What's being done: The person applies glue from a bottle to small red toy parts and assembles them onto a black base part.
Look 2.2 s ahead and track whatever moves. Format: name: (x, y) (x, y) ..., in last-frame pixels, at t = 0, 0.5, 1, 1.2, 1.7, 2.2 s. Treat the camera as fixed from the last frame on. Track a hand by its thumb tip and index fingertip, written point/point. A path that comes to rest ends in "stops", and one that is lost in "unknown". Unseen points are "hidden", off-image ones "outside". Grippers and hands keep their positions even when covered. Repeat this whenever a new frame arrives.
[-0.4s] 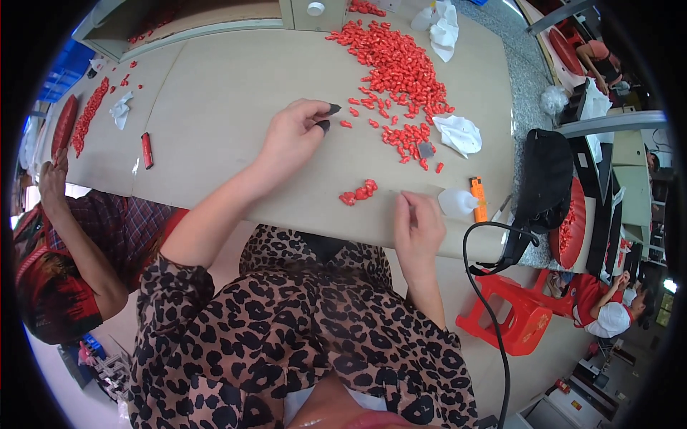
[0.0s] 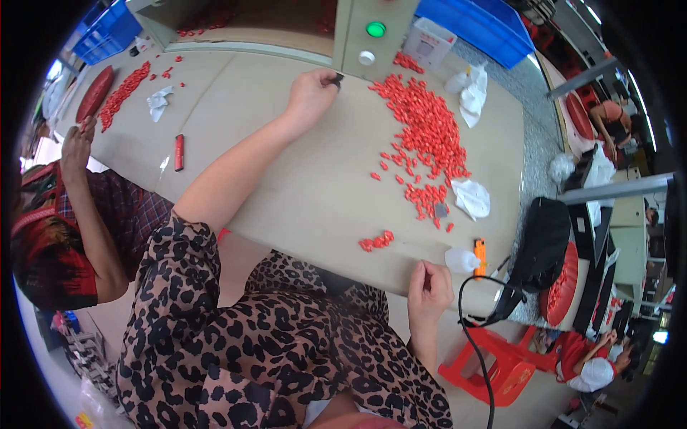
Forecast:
small red toy part: hidden hidden hidden (411, 67) (473, 269) (483, 268)
left hand: (341, 86)/(343, 78) outside (374, 8)/(369, 7) (407, 56)/(413, 61) (469, 262)/(476, 263) (480, 269)/(479, 266)
right hand: (431, 263)/(433, 263) (448, 149)/(451, 147) (488, 195)/(490, 195) (492, 238)/(493, 238) (480, 279)/(483, 264) (483, 274)/(485, 263)

